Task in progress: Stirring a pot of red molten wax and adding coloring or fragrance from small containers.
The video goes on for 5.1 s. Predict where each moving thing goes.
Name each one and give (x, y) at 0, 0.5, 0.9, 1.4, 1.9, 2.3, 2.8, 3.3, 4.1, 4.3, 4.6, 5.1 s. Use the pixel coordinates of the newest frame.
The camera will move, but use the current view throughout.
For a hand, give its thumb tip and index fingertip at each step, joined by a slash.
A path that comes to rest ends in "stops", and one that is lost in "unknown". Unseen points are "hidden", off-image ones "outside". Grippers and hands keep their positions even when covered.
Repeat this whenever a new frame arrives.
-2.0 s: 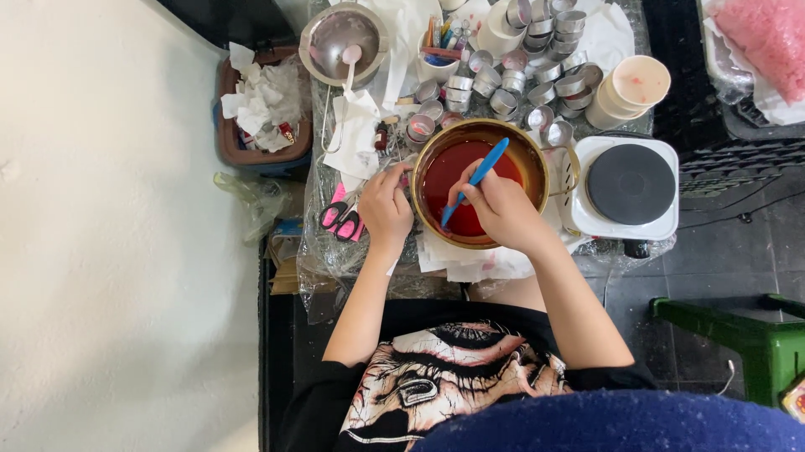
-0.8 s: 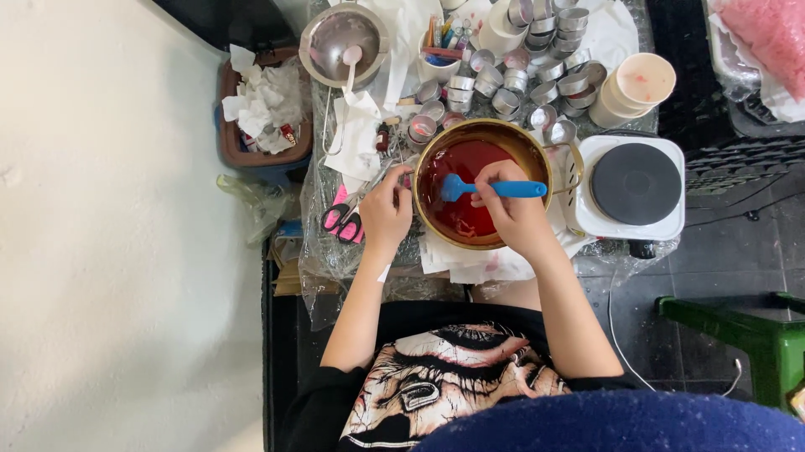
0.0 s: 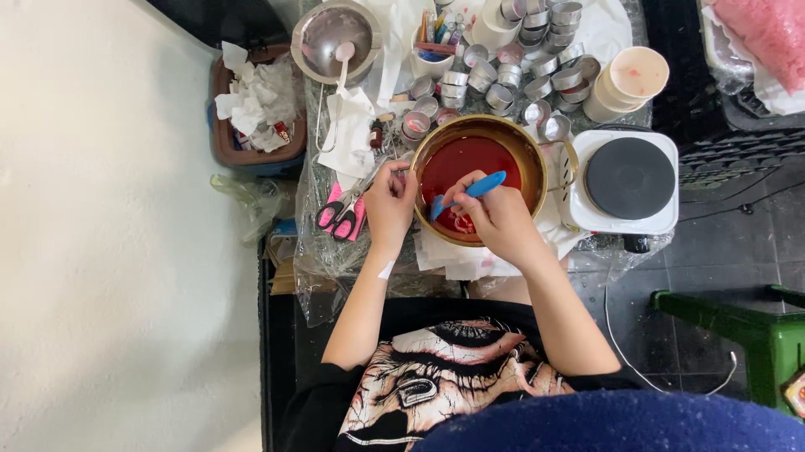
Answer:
blue silicone spatula: (467, 193) (494, 203) (507, 209) (506, 204) (528, 181) (549, 217) (564, 220) (540, 205) (567, 192) (566, 187) (559, 171) (531, 140)
gold two-handled pot: (479, 181) (480, 183) (482, 183) (481, 184) (474, 187) (473, 196) (486, 201) (486, 196) stops
left hand: (413, 174)/(408, 168) (415, 173)/(408, 168) (415, 174)/(410, 169) (416, 177)/(410, 171) (410, 197)/(397, 194) (431, 233)/(415, 248) (487, 268)/(468, 281) (515, 269)/(511, 272) (414, 152)/(399, 145) (411, 153)/(407, 146) (407, 168)/(406, 158) (409, 169)/(407, 159)
right hand: (462, 195)/(458, 196) (488, 203)/(487, 214) (502, 217)/(508, 229) (497, 215)/(510, 217) (515, 182)/(516, 184) (535, 214)/(545, 214) (550, 218)/(563, 210) (530, 208)/(538, 196) (550, 190)/(571, 183) (552, 182)/(570, 182) (544, 165)/(562, 166) (518, 141)/(535, 135)

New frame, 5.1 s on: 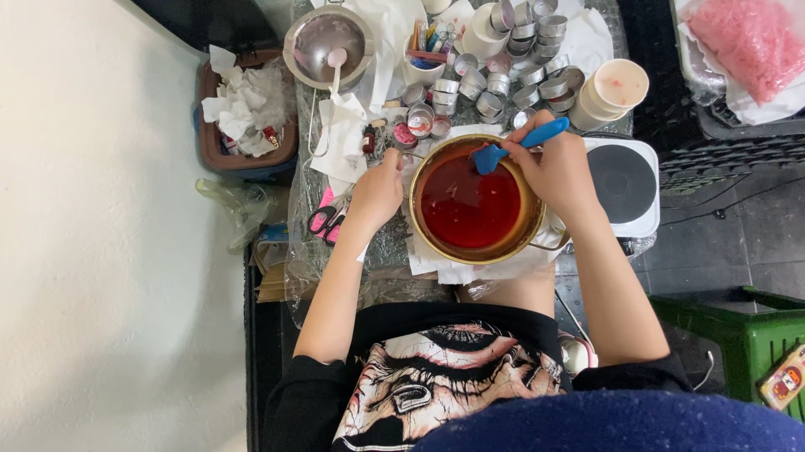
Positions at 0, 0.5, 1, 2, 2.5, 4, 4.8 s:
blue silicone spatula: (519, 144) (493, 143) (532, 139) (466, 151) (496, 136) (449, 149) (433, 177)
gold two-handled pot: (477, 198) (474, 196) (473, 200) (462, 204) stops
right hand: (507, 145)/(523, 139) (484, 147)/(492, 142) (518, 139)/(531, 136) (454, 156)/(465, 150) (485, 142)/(498, 129) (440, 157)/(448, 144) (427, 186)/(431, 178)

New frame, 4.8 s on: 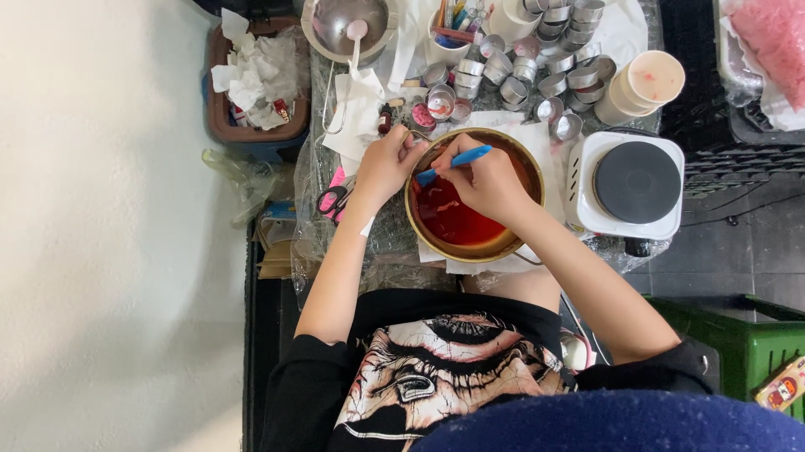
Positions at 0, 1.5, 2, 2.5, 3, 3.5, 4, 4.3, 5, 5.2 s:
blue silicone spatula: (452, 163) (456, 189) (454, 206) (465, 209) (495, 205) (516, 224) (537, 204) (540, 209) (538, 207) (508, 216)
left hand: (426, 146)/(405, 149) (430, 149)/(404, 150) (430, 150)/(405, 150) (432, 148)/(406, 149) (430, 149)/(405, 150) (423, 155)/(397, 158) (385, 161)/(388, 160) (383, 173)/(388, 157) (388, 183)/(391, 173) (397, 193)/(389, 190)
right hand: (444, 172)/(449, 164) (441, 197)/(449, 187) (441, 216)/(448, 209) (450, 222)/(455, 217) (486, 215)/(493, 213) (496, 219)/(491, 223) (512, 191)/(513, 196) (519, 188)/(516, 202) (518, 185)/(515, 197) (482, 210)/(487, 211)

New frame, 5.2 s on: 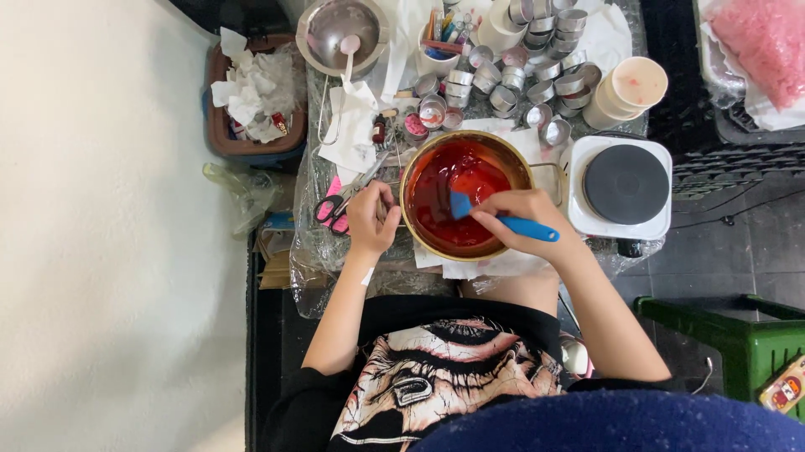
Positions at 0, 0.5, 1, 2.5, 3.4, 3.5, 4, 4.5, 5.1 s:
blue silicone spatula: (503, 220) (535, 216) (505, 218) (525, 187) (520, 194) (515, 184) (548, 164) (534, 152) (505, 144)
left hand: (395, 200)/(387, 197) (396, 200)/(384, 209) (397, 201)/(386, 211) (394, 201)/(385, 211) (393, 201)/(385, 212) (394, 201)/(386, 211) (412, 212)/(396, 198) (412, 211)/(397, 167) (410, 209)/(403, 172)
right hand: (478, 215)/(483, 216) (520, 189)/(510, 204) (480, 211)/(484, 215) (510, 161)/(501, 181) (507, 167)/(501, 193) (493, 166)/(489, 177) (525, 160)/(535, 161) (509, 156)/(527, 151) (485, 146)/(501, 141)

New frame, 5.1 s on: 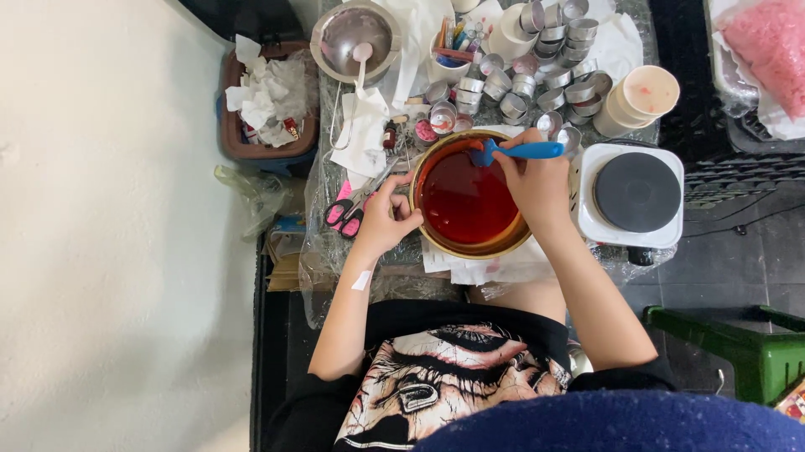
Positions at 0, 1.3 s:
blue silicone spatula: (516, 152) (455, 163)
right hand: (495, 154)/(511, 148) (442, 173)/(449, 163)

